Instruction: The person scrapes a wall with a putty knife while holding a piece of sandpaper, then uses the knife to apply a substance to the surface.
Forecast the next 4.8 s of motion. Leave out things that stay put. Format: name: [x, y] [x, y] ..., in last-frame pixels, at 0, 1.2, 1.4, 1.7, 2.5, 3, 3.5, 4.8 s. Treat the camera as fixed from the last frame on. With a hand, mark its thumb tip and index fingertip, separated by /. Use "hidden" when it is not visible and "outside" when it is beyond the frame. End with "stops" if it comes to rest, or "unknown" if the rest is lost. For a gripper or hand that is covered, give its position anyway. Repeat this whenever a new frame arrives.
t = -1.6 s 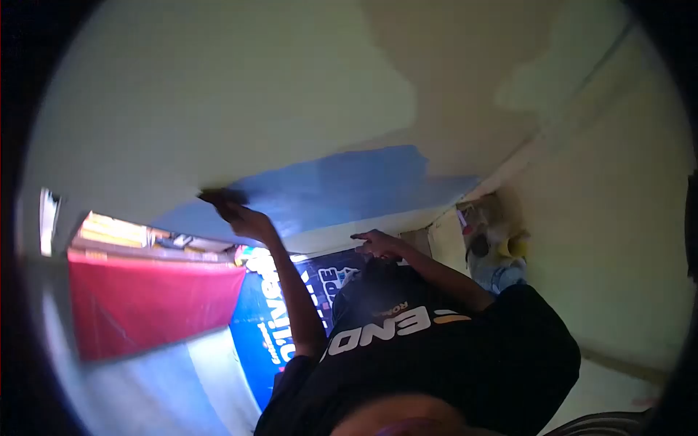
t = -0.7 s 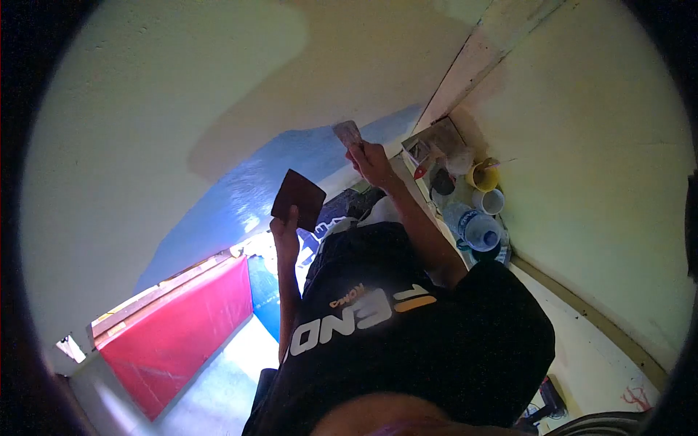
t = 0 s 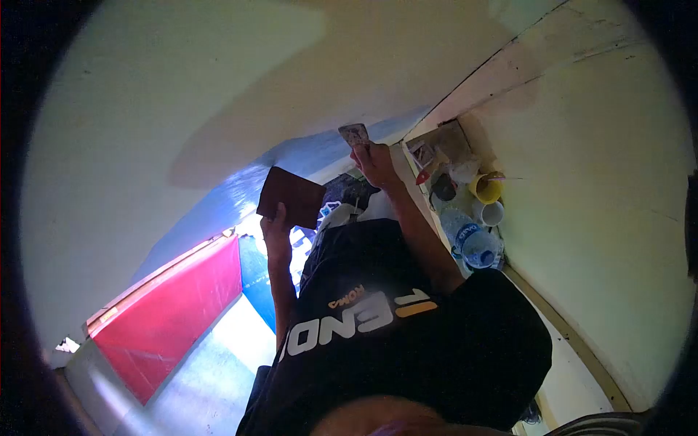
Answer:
right hand: [355, 145]/[355, 157] [347, 153]/[349, 166] [344, 151]/[347, 166] [346, 150]/[348, 167] [349, 147]/[350, 166] [345, 148]/[347, 166] [341, 153]/[345, 172] [342, 152]/[344, 171]

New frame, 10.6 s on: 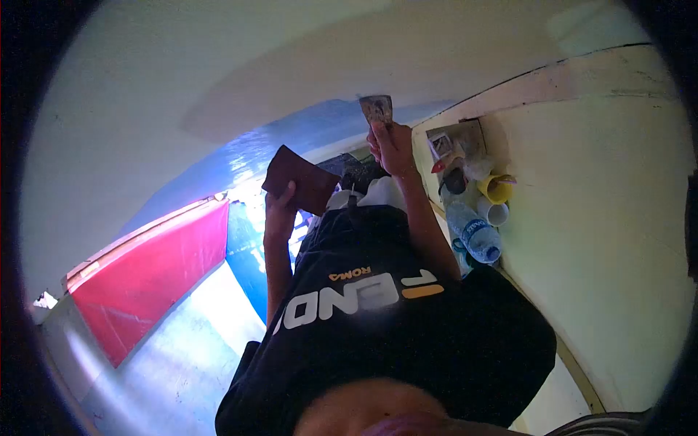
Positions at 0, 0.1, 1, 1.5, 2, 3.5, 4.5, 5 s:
right hand: [375, 120]/[374, 143] [368, 116]/[369, 140] [370, 120]/[375, 139] [369, 121]/[372, 140] [372, 127]/[372, 145] [374, 121]/[375, 141] [380, 116]/[387, 130] [380, 118]/[390, 123]

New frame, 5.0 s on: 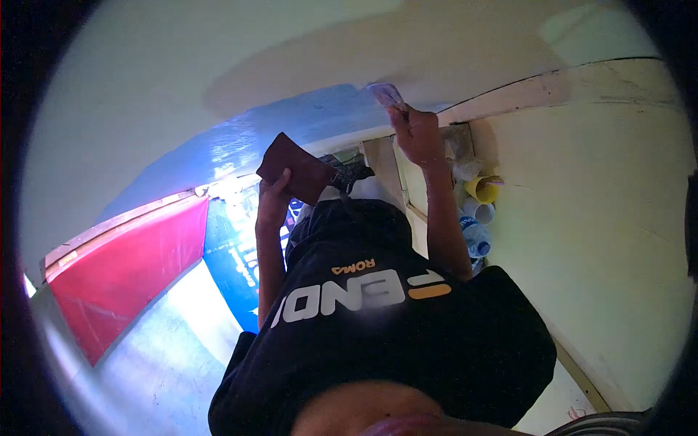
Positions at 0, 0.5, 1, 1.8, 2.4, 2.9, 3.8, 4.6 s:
metal putty knife: [389, 99] [395, 99] [398, 99] [400, 100] [391, 98] [382, 110] [377, 106] [380, 104]
right hand: [390, 109]/[396, 116] [396, 110]/[407, 117] [400, 113]/[411, 118] [398, 108]/[411, 113] [395, 109]/[407, 117] [377, 118]/[380, 137] [371, 114]/[367, 138] [372, 112]/[374, 136]

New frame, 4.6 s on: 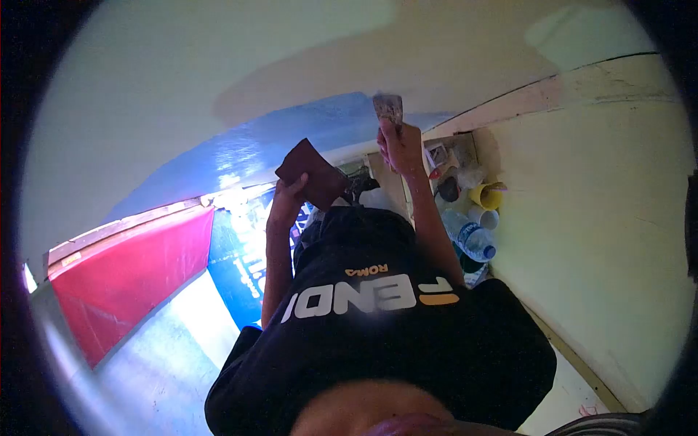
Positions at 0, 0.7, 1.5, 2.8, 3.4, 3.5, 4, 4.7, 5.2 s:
dark brown sandpaper sheet: [312, 174] [315, 179] [313, 181] [309, 181] [308, 184] [309, 184] [307, 181] [338, 169] [336, 157]
metal putty knife: [389, 112] [385, 110] [382, 111] [385, 110] [386, 112] [387, 112] [383, 112] [393, 150] [400, 125]
left hand: [303, 172]/[305, 161] [306, 179]/[308, 168] [304, 182]/[303, 170] [301, 183]/[304, 172] [299, 183]/[299, 172] [301, 185]/[303, 174] [298, 181]/[299, 171] [325, 157]/[333, 152] [311, 142]/[320, 137]
right hand: [382, 119]/[384, 142] [378, 118]/[381, 144] [376, 120]/[375, 143] [377, 119]/[378, 141] [379, 121]/[380, 144] [380, 121]/[381, 143] [374, 119]/[375, 139] [391, 158]/[392, 174] [396, 133]/[395, 155]

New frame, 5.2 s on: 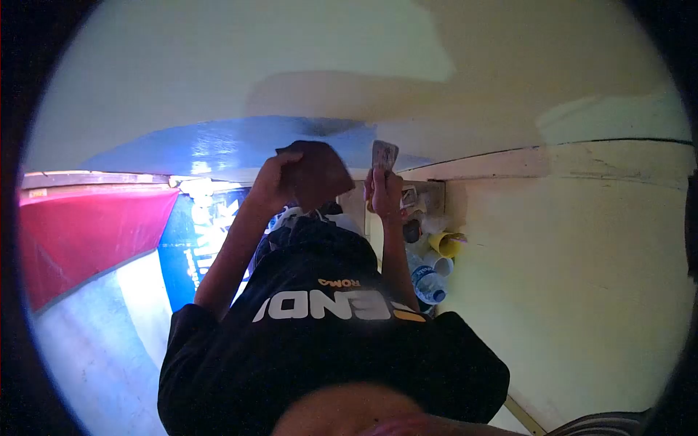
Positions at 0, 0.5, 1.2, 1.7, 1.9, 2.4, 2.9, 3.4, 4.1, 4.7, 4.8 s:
dark brown sandpaper sheet: [316, 174] [300, 181] [305, 184] [307, 186] [304, 187] [297, 185] [295, 183] [296, 182] [296, 187] [289, 187] [288, 187]
metal putty knife: [383, 160] [380, 148] stops
left hand: [298, 154]/[307, 152] [286, 170]/[290, 166] [291, 172]/[297, 166] [305, 181]/[302, 168] [303, 184]/[301, 170] [296, 182]/[294, 168] [294, 180]/[293, 167] [294, 181]/[293, 168] [293, 187]/[294, 175] [285, 185]/[284, 170] [283, 185]/[283, 170]
right hand: [377, 166]/[370, 186] [373, 154]/[367, 175] [372, 156]/[366, 177] [369, 155]/[363, 176] [371, 155]/[364, 177] [373, 152]/[367, 174] [373, 153]/[368, 175] [373, 157]/[368, 175] [372, 157]/[368, 178] [370, 157]/[365, 174] [368, 153]/[364, 171]

